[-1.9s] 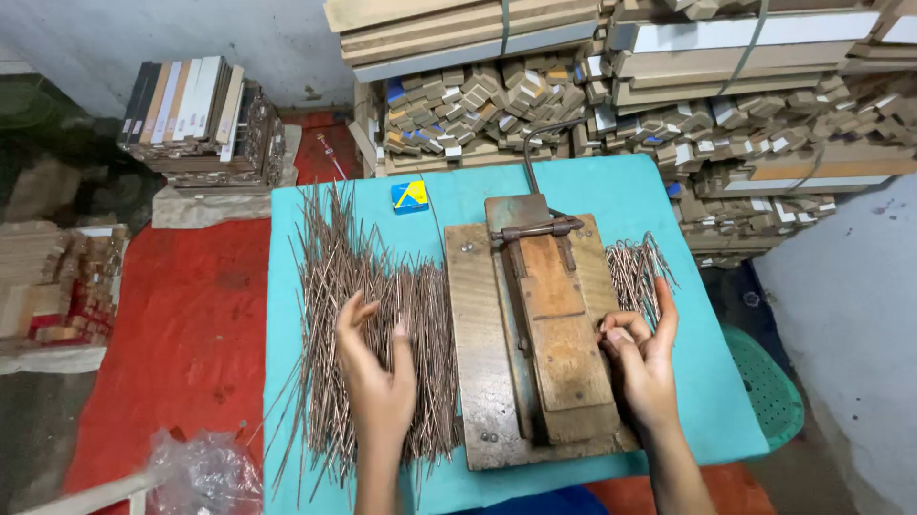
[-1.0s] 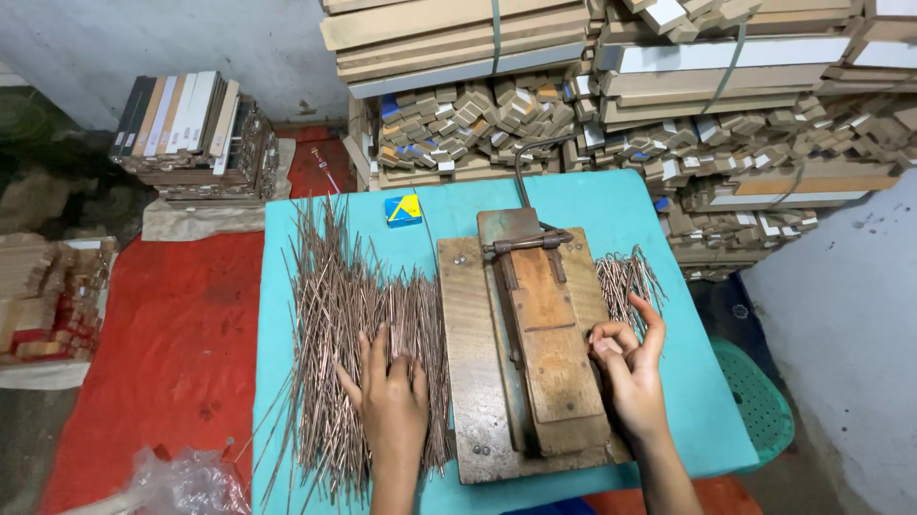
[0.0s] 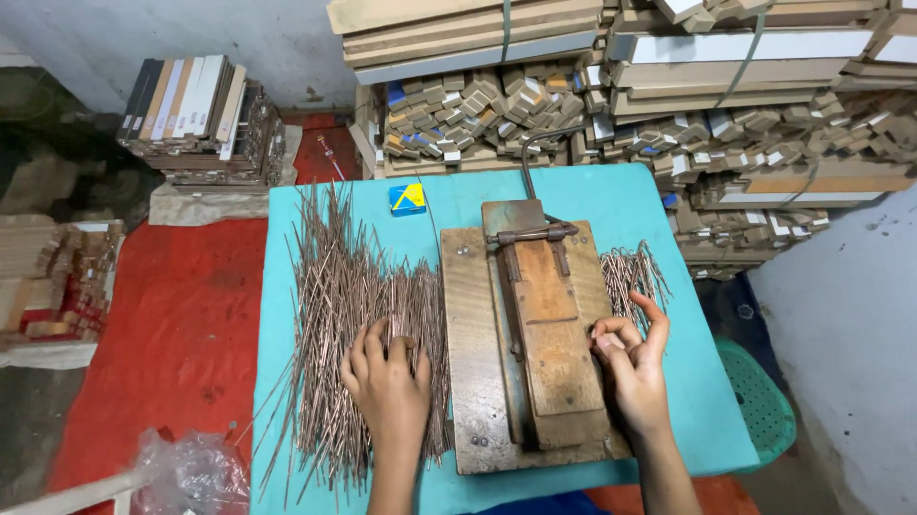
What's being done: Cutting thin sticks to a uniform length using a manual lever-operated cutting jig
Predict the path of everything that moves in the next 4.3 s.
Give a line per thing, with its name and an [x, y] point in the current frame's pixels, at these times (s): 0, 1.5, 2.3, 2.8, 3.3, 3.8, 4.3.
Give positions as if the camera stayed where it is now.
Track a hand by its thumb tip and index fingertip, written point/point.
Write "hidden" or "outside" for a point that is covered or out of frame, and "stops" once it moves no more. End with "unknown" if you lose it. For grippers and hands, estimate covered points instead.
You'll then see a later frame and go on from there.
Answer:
few thin copper-colored sticks: [397, 318] [418, 315] [525, 257] [498, 263] [495, 282] [493, 258] [496, 243]
left hand: [426, 352]/[410, 344] [415, 331]/[392, 300] [513, 290]/[504, 269] [501, 295]/[496, 277] [491, 302]/[500, 293] [489, 287]/[492, 271] [489, 275]/[491, 256]
right hand: [605, 340]/[631, 297] [604, 338]/[634, 296] [517, 268]/[530, 268] [494, 272]/[501, 272] [488, 274]/[493, 275] [490, 259]/[493, 249] [491, 246]/[494, 236]

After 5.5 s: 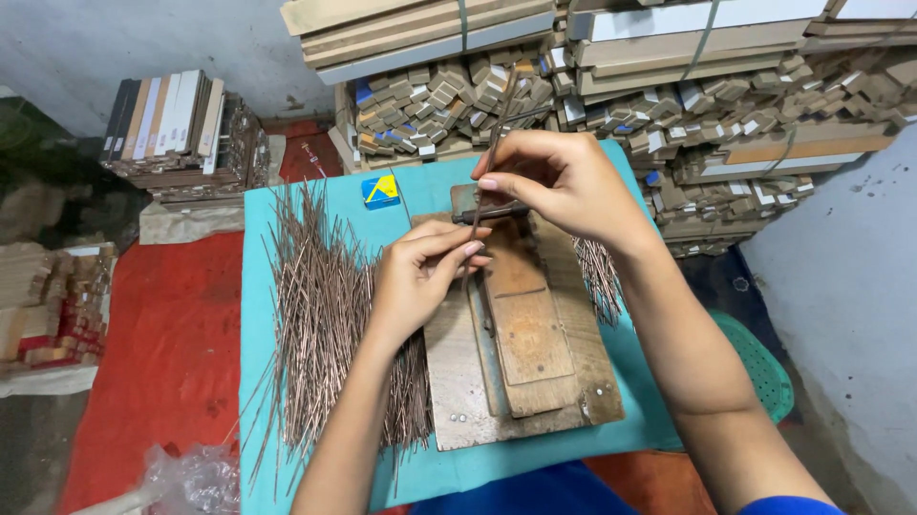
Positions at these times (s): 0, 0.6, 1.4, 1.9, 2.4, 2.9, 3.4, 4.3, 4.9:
bent metal jig lever: [494, 140] [494, 140] [494, 140] [494, 140] [494, 140] [509, 117] outside [627, 275] [498, 144]
few thin copper-colored sticks: [484, 186] [534, 97] [488, 154] [497, 197] [513, 188] [507, 189] [514, 216] [515, 249] [501, 246]
left hand: [474, 245]/[485, 225] [483, 266]/[495, 230] [515, 294]/[518, 256] [516, 293]/[521, 246] [525, 290]/[530, 247] [546, 324]/[529, 246] [540, 309]/[483, 222] [516, 303]/[525, 258] [506, 311]/[516, 261]
right hand: [478, 178]/[479, 174] [536, 80]/[536, 81] [486, 134]/[488, 136] [488, 184]/[486, 187] [509, 133]/[509, 133] [480, 90]/[480, 95] [558, 28]/outside [580, 270]/[617, 249] [511, 151]/[531, 85]

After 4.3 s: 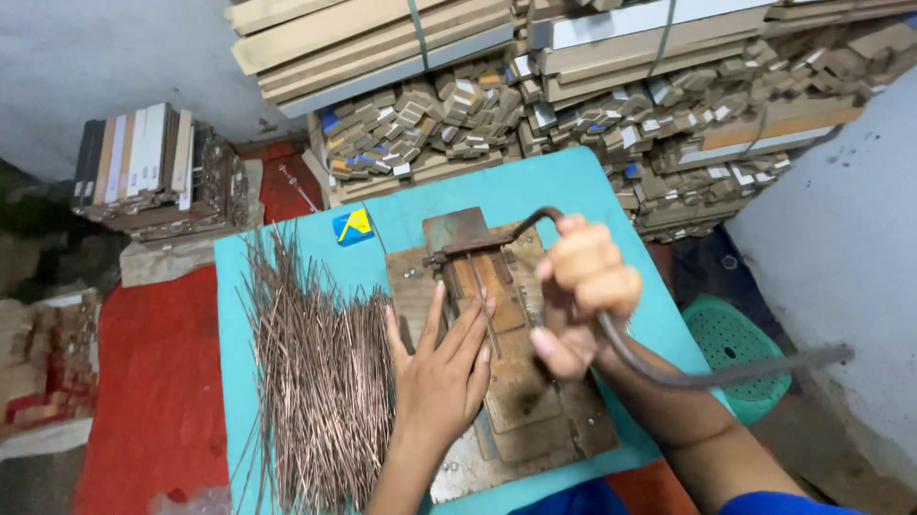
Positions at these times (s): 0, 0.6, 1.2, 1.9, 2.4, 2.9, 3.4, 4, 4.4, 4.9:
bent metal jig lever: [599, 308] [465, 169] stops
few thin copper-colored sticks: [483, 293] [468, 290] [467, 293] [486, 209] [531, 140] [607, 268] [606, 258] hidden hidden hidden
left hand: [489, 348]/[494, 301] [480, 356]/[485, 304] [488, 362]/[486, 311] [482, 357]/[480, 300] [485, 359]/[483, 301] [481, 355]/[487, 299] [482, 352]/[481, 296] [489, 368]/[448, 308] [436, 356]/[420, 311] [358, 415]/[348, 350]
right hand: [540, 334]/[576, 308] [469, 192]/[481, 124] [479, 314]/[513, 333] [501, 230]/[516, 253] [551, 193]/[553, 224] [617, 300]/[618, 319] [601, 295]/[609, 270] [510, 348]/[517, 288] [519, 350]/[516, 294] [522, 345]/[515, 294]

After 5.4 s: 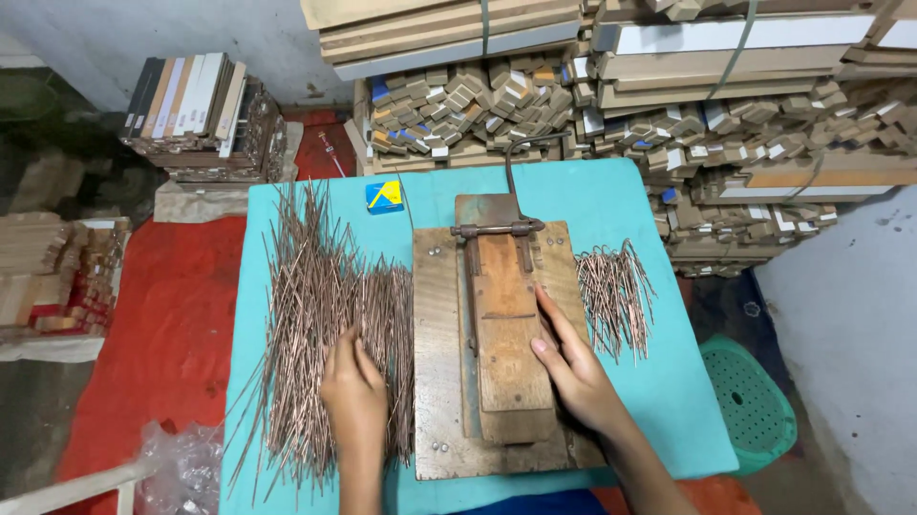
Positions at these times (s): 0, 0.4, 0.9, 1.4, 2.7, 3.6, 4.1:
few thin copper-colored sticks: [358, 323] [359, 300] [427, 296] [478, 235] [520, 132] [490, 218] [495, 223]
left hand: [360, 350]/[357, 329] [348, 319]/[343, 301] [431, 304]/[427, 287] [475, 268]/[473, 244] [480, 275]/[492, 238] [494, 323]/[518, 272] [505, 326]/[527, 274]
right hand: [536, 341]/[539, 290] [536, 342]/[540, 291] [538, 341]/[546, 282] [468, 243]/[458, 223] [523, 115]/[516, 110] [485, 198]/[485, 196] [496, 158]/[495, 166]

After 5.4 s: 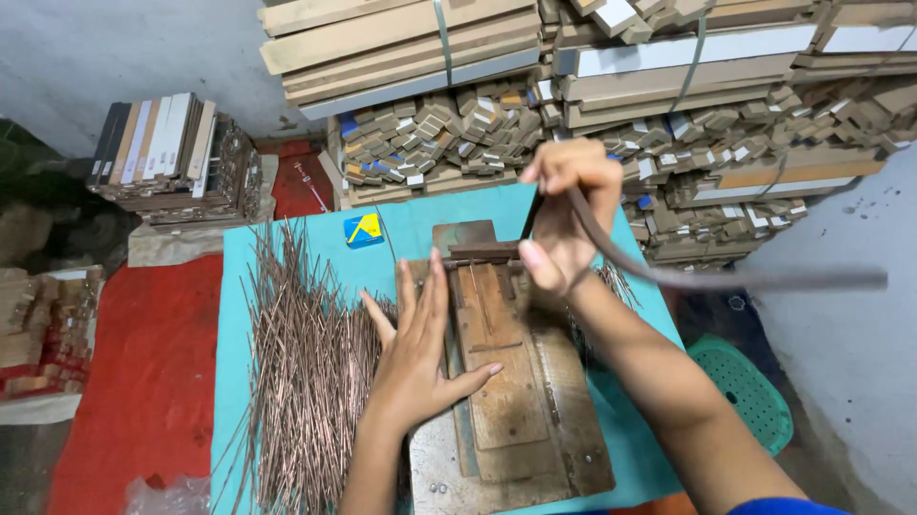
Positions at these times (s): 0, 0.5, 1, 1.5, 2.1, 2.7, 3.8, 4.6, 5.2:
bent metal jig lever: [583, 212] [594, 381] [488, 110] [474, 188] stops
few thin copper-colored sticks: [477, 293] [481, 311] [475, 310] [465, 303] [460, 305] [471, 195] [609, 317] hidden hidden
left hand: [502, 370]/[438, 269] [493, 373]/[492, 304] [492, 372]/[484, 299] [484, 378]/[473, 298] [475, 389]/[453, 290] [479, 380]/[439, 288] [472, 357]/[431, 287] [469, 357]/[442, 300] [386, 384]/[309, 347]
right hand: [528, 244]/[557, 191] [516, 376]/[571, 342] [476, 118]/[501, 87] [482, 193]/[488, 211] [457, 339]/[490, 348] [492, 229]/[481, 249] [609, 357]/[633, 368] [509, 406]/[504, 339] [506, 403]/[499, 343]

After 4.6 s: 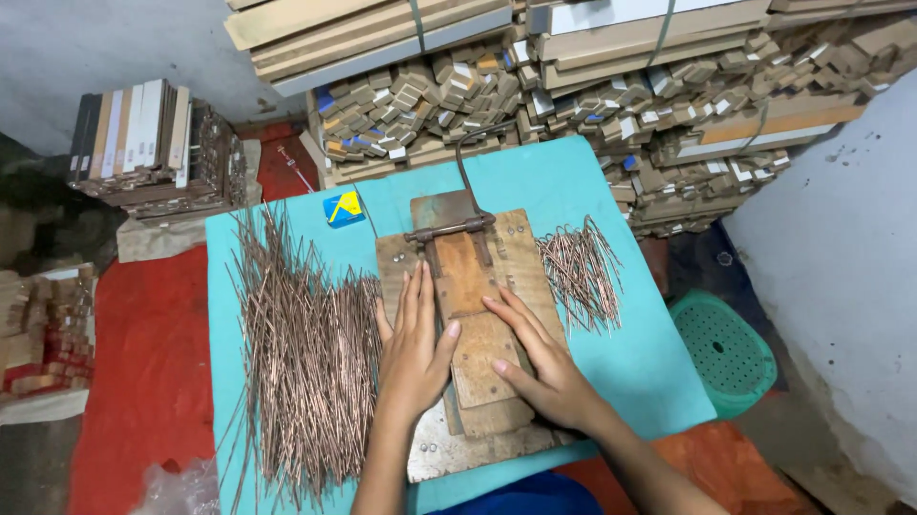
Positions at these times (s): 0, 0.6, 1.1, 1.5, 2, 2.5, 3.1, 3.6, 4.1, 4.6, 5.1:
few thin copper-colored sticks: hidden hidden hidden [323, 319] [347, 287] [313, 290] [326, 302] [460, 208] [458, 212] [453, 220] [452, 221]
left hand: [456, 321]/[426, 268] [380, 354]/[302, 323] [347, 362]/[321, 325] [339, 359]/[332, 336] [358, 326]/[372, 300] [319, 340]/[314, 311] [341, 319]/[369, 294] [454, 238]/[477, 221] [454, 251]/[471, 239] [454, 269]/[459, 260] [454, 284]/[458, 272]
right hand: [495, 363]/[488, 301] [493, 361]/[484, 305] [494, 360]/[485, 306] [493, 362]/[486, 306] [490, 363]/[486, 302] [488, 364]/[482, 303] [498, 336]/[486, 277] [467, 240]/[458, 162] [433, 232]/[420, 222] [428, 237]/[412, 229] [421, 238]/[404, 229]

